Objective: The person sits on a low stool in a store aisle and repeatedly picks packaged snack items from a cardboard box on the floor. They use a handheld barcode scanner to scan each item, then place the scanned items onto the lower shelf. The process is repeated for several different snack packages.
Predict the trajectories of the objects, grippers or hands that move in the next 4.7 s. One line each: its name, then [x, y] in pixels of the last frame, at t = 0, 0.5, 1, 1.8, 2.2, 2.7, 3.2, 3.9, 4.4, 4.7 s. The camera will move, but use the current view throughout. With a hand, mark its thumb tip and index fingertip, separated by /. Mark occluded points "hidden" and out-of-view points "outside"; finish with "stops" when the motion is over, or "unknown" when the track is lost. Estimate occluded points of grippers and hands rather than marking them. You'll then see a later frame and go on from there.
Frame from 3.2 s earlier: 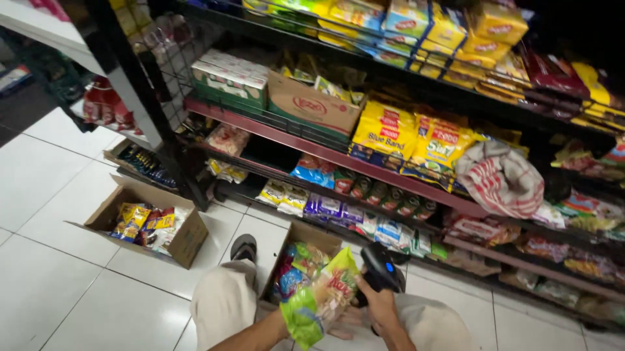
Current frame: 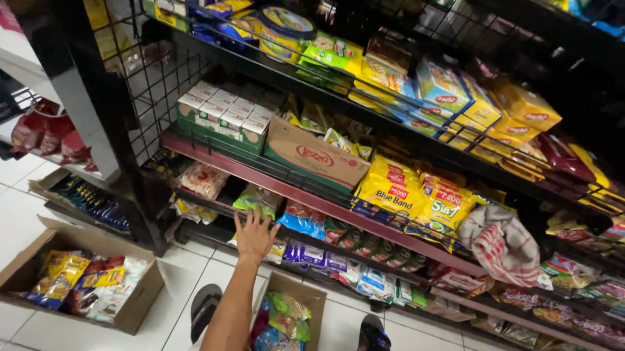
black handheld barcode scanner: hidden hidden [375, 341] [377, 326] [389, 323] [387, 327] [380, 330] [359, 329] [374, 327] [373, 332]
green Vita Rasa snack packet: [288, 314] [288, 314] [288, 314] [288, 314] [288, 314] [292, 308] [295, 309] [337, 340] [339, 337] [327, 315]
left hand: [279, 225]/[269, 214] [281, 227]/[271, 218] [281, 229]/[271, 219] [298, 262]/[285, 253] [287, 346]/[287, 318] [288, 318]/[287, 318] [295, 320]/[283, 319] [300, 306]/[315, 310] [331, 350]/[315, 313] [320, 326]/[315, 309]

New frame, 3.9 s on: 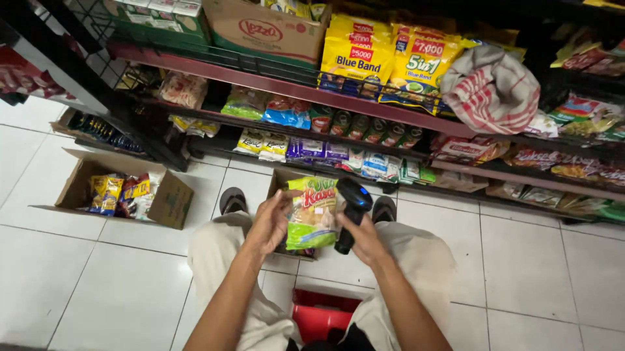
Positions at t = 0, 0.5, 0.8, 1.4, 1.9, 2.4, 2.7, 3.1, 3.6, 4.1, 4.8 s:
black handheld barcode scanner: [353, 207] [367, 203] [366, 207] [370, 206] [374, 205] [374, 205] [374, 203] [375, 205] [373, 207] [372, 208] [386, 205]
green Vita Rasa snack packet: [312, 213] [323, 213] [306, 194] [317, 195] [318, 195] [321, 196] [320, 195] [321, 193] [325, 196] [326, 198] [336, 195]
left hand: [280, 191]/[298, 193] [320, 225]/[306, 198] [307, 206]/[304, 194] [322, 233]/[305, 196] [316, 235]/[309, 197] [316, 234]/[312, 201] [316, 233]/[313, 200] [317, 231]/[313, 196] [318, 233]/[316, 205] [318, 233]/[317, 208] [321, 221]/[311, 198]
right hand: [344, 213]/[345, 207] [340, 219]/[352, 208] [345, 215]/[351, 210] [350, 216]/[359, 205] [350, 215]/[360, 204] [351, 215]/[359, 205] [351, 213]/[358, 205] [357, 212]/[361, 204] [355, 213]/[359, 205] [354, 215]/[359, 206] [363, 211]/[370, 204]

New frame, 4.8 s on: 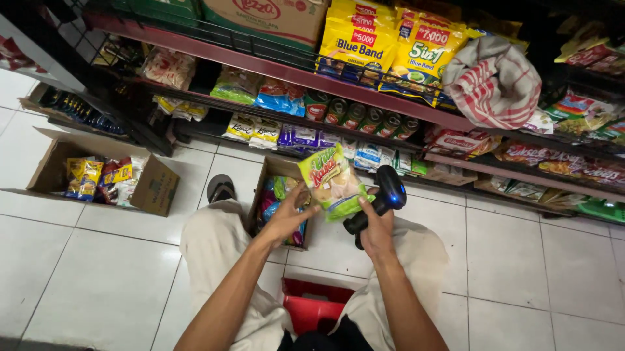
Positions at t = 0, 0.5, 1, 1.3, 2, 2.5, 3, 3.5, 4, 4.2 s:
black handheld barcode scanner: [385, 195] [303, 248] [336, 229] [361, 207] [371, 196] [320, 220] [321, 222] [322, 220] [345, 206] [358, 195]
green Vita Rasa snack packet: [334, 182] [303, 181] [292, 173] [294, 176] [309, 181] [297, 174] [292, 173] [292, 172] [289, 173] [301, 179]
left hand: [319, 209]/[308, 185] [306, 196]/[311, 188] [291, 191]/[293, 174] [289, 195]/[290, 174] [283, 179]/[311, 176] [253, 164]/[298, 162] [247, 163]/[292, 160] [247, 162]/[292, 158] [239, 164]/[288, 159] [250, 170]/[297, 168]
right hand: [361, 200]/[369, 193] [315, 234]/[311, 225] [327, 239]/[334, 224] [339, 216]/[341, 210] [348, 205]/[354, 199] [312, 234]/[317, 241] [312, 239]/[321, 250] [312, 236]/[320, 248] [325, 217]/[330, 229] [333, 202]/[339, 201]

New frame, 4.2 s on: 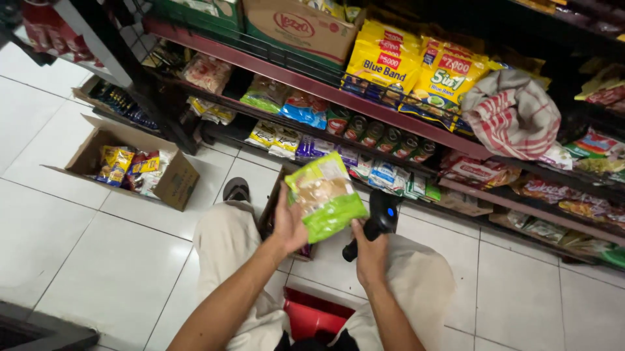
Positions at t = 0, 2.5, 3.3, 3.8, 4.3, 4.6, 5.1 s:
black handheld barcode scanner: [380, 217] hidden hidden [352, 229] [416, 206] [398, 202] [394, 196]
green Vita Rasa snack packet: [325, 196] [269, 103] [258, 95] [276, 94] stops
left hand: [280, 182]/[323, 185] [255, 100]/[250, 86] [281, 128]/[275, 112] [283, 182]/[279, 153] [307, 234]/[296, 217] [312, 217]/[301, 200] [307, 209]/[307, 206]

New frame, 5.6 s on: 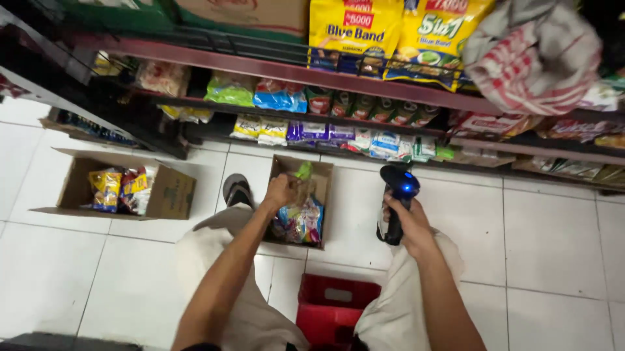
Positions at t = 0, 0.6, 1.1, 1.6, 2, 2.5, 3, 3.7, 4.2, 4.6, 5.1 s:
black handheld barcode scanner: [398, 193] [370, 211] [382, 198] [378, 201] [389, 198] [397, 189] [348, 236] [375, 198] [381, 196] [376, 199] [331, 224]
green Vita Rasa snack packet: [301, 181] [326, 216] [331, 208] [327, 233] [326, 220] [352, 193] [303, 200] [312, 197] [314, 195] [288, 177] [277, 174]
left hand: [297, 187]/[298, 181] [291, 194]/[305, 191] [323, 224]/[317, 198] [314, 239]/[313, 214] [302, 209]/[289, 211] [298, 208]/[320, 219] [303, 209]/[303, 191] [309, 210]/[305, 188] [307, 206]/[307, 188] [281, 193]/[279, 172] [257, 187]/[266, 166]
right hand: [387, 198]/[387, 198] [356, 224]/[353, 208] [360, 215]/[365, 202] [356, 223]/[364, 209] [362, 215]/[373, 199] [367, 209]/[384, 198] [341, 245]/[342, 233] [347, 215]/[357, 203] [352, 212]/[363, 204] [359, 207]/[360, 207] [327, 247]/[335, 251]

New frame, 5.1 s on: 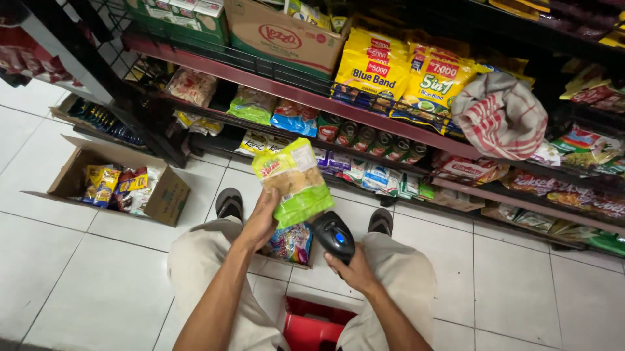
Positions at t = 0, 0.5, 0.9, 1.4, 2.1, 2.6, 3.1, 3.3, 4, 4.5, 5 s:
black handheld barcode scanner: [332, 236] [330, 239] [328, 237] [327, 236] [332, 238] [320, 246] [320, 245] [317, 247] [318, 247] [318, 245] [341, 234]
green Vita Rasa snack packet: [293, 182] [302, 189] [304, 190] [304, 190] [304, 189] [301, 188] stops
left hand: [275, 189]/[282, 176] [281, 190]/[296, 183] [284, 192]/[301, 184] [283, 192]/[299, 185] [282, 191]/[300, 185] [280, 189]/[302, 186] [278, 189]/[302, 187] [277, 188]/[301, 188] [278, 189]/[302, 190] [278, 188]/[300, 189] [274, 189]/[297, 188]
right hand: [326, 256]/[332, 261] [321, 254]/[327, 259] [320, 254]/[327, 259] [320, 254]/[326, 257] [316, 256]/[320, 258] [306, 255]/[307, 257] [305, 256]/[306, 264] [304, 258]/[307, 267] [304, 258]/[310, 270] [305, 258]/[310, 265] [324, 246]/[324, 253]

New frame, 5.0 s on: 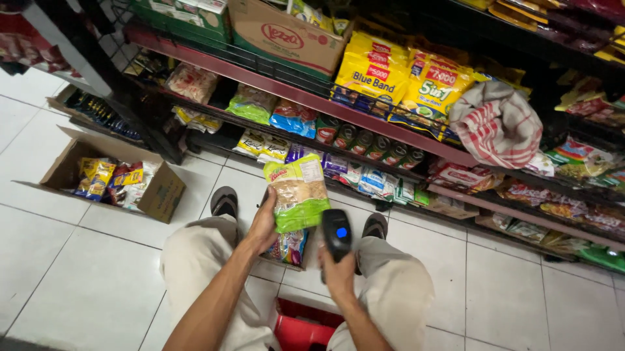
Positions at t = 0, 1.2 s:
black handheld barcode scanner: [336, 236] [372, 216]
green Vita Rasa snack packet: [297, 192] [322, 226]
left hand: [271, 188]/[294, 188] [311, 223]/[311, 215]
right hand: [319, 247]/[318, 254] [358, 216]/[359, 214]

